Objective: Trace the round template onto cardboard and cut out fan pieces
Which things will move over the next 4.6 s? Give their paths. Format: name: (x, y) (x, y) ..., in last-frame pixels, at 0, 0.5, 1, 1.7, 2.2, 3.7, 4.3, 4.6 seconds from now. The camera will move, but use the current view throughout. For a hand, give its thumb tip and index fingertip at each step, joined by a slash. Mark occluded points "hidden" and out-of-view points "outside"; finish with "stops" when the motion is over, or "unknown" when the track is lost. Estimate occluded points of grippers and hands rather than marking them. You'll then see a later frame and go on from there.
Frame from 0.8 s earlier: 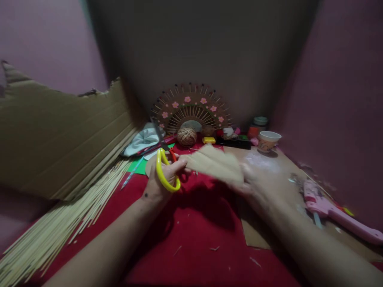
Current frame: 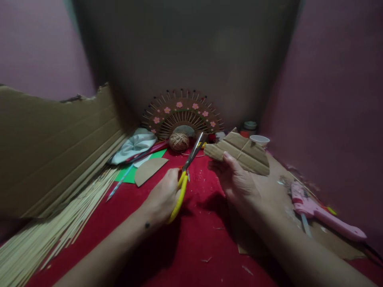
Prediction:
yellow-handled scissors: (185, 170) (192, 179) (191, 180) (191, 181) (193, 184) stops
creased cardboard fan piece: (239, 154) (236, 157) (232, 160) (230, 162) stops
left hand: (186, 187)/(184, 183) (191, 191)/(187, 195) (190, 192)/(186, 195) (182, 195)/(182, 195) (187, 197)/(185, 198) (190, 195)/(187, 197) (184, 196)/(184, 199) (187, 198)/(185, 199)
right hand: (223, 155)/(222, 151) (222, 157)/(220, 153) (218, 159)/(216, 157) (215, 161)/(212, 158) (213, 163)/(211, 160) (211, 164)/(211, 161) (211, 165)/(211, 162) (214, 162)/(215, 159)

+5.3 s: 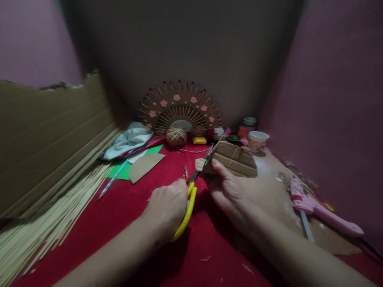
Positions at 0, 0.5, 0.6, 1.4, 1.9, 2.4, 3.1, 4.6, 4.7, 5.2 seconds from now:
yellow-handled scissors: (192, 180) (192, 180) (192, 181) (191, 180) (191, 181) (192, 181) (191, 185) stops
creased cardboard fan piece: (232, 160) (231, 160) (231, 161) (228, 160) (227, 160) (227, 160) (226, 161) stops
left hand: (184, 194)/(183, 196) (183, 197)/(183, 197) (183, 196)/(182, 197) (187, 192)/(183, 193) (183, 195)/(181, 195) (184, 198)/(182, 198) (186, 192)/(182, 195) (185, 195)/(183, 196) (186, 193)/(184, 193) (186, 191)/(186, 188)
right hand: (212, 161)/(213, 155) (211, 161)/(213, 155) (211, 161)/(213, 157) (209, 165)/(211, 158) (208, 165)/(210, 158) (214, 161)/(217, 153) (212, 163)/(214, 154) (219, 156)/(222, 149) (218, 158)/(221, 150) (216, 159)/(219, 152)

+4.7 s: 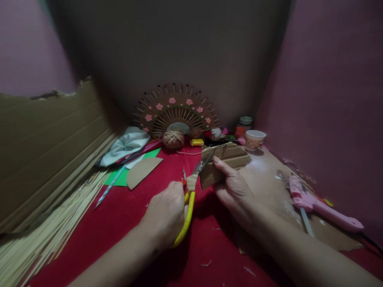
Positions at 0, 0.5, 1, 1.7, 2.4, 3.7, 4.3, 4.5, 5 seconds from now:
creased cardboard fan piece: (222, 162) (221, 163) (220, 163) (219, 166) (217, 167) (217, 170) stops
left hand: (185, 197)/(183, 197) (185, 195)/(185, 192) (185, 194)/(189, 186) (185, 194)/(183, 193) (184, 195)/(184, 190) (186, 195)/(187, 192) (181, 195)/(184, 185) stops
right hand: (215, 159)/(218, 151) (213, 161)/(216, 153) (212, 162)/(214, 154) (210, 163)/(213, 155) (207, 166)/(210, 156) (213, 161)/(214, 156) (212, 162)/(214, 155) (212, 161)/(214, 156) (216, 158)/(217, 154)

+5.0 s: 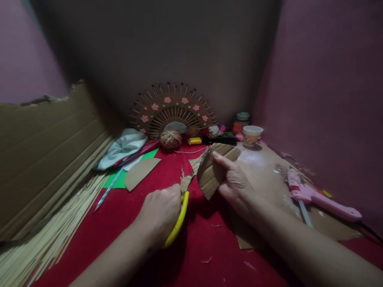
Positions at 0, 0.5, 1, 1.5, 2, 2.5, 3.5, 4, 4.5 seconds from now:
creased cardboard fan piece: (214, 168) (214, 170) (214, 171) (213, 172) (213, 174) (213, 175) stops
left hand: (179, 198)/(182, 183) (183, 199)/(183, 190) (182, 200)/(183, 189) (183, 197)/(182, 197) (182, 197)/(181, 197) (178, 198)/(180, 197) (184, 193)/(183, 196) (184, 195)/(181, 199) (182, 196)/(181, 200)
right hand: (212, 155)/(213, 151) (212, 155)/(213, 151) (213, 156)/(213, 151) (211, 157)/(212, 153) (210, 159)/(210, 155) (209, 160)/(210, 155) (206, 163)/(206, 155) (206, 164)/(205, 156) (205, 165)/(204, 158)

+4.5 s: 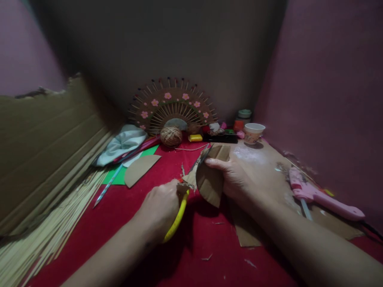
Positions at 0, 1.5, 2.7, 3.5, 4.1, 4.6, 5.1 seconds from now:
yellow-handled scissors: (185, 189) (184, 188) (182, 191) (180, 190) (180, 192) stops
left hand: (182, 193)/(181, 197) (181, 190)/(179, 197) (175, 194)/(175, 198) (180, 191)/(175, 198) (176, 193)/(174, 198) (172, 191)/(171, 199) (177, 197)/(176, 202)
right hand: (206, 162)/(205, 155) (207, 161)/(207, 153) (207, 163)/(206, 155) (204, 168)/(202, 160) (203, 169)/(201, 162) (207, 159)/(205, 157) (209, 158)/(207, 157)

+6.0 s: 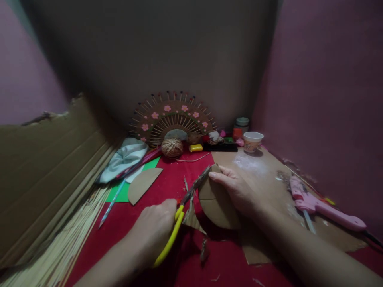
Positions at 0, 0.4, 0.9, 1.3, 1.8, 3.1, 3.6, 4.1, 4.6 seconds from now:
yellow-handled scissors: (182, 205) (182, 209) (178, 214) (180, 213) (166, 193) (166, 194) (182, 207) (182, 210) (177, 202)
creased cardboard fan piece: (217, 199) (216, 202) (216, 206) (216, 210) (219, 211) (217, 215) (217, 210) stops
ragged cardboard offcut strip: (193, 219) (190, 230) (183, 238) (186, 245) (183, 252) (178, 262) stops
left hand: (183, 222)/(176, 222) (174, 226)/(172, 227) (170, 227)/(169, 233) (175, 226)/(171, 231) (170, 207)/(166, 213) (168, 206)/(167, 209) (179, 227)/(173, 227) (186, 234)/(173, 230) (177, 214)/(170, 220)
right hand: (210, 175)/(207, 178) (208, 181)/(207, 184) (205, 185)/(203, 189) (203, 190)/(200, 193) (204, 189)/(206, 194) (204, 189)/(205, 194) (206, 186)/(204, 190) (205, 188)/(201, 190) (205, 187)/(206, 193)

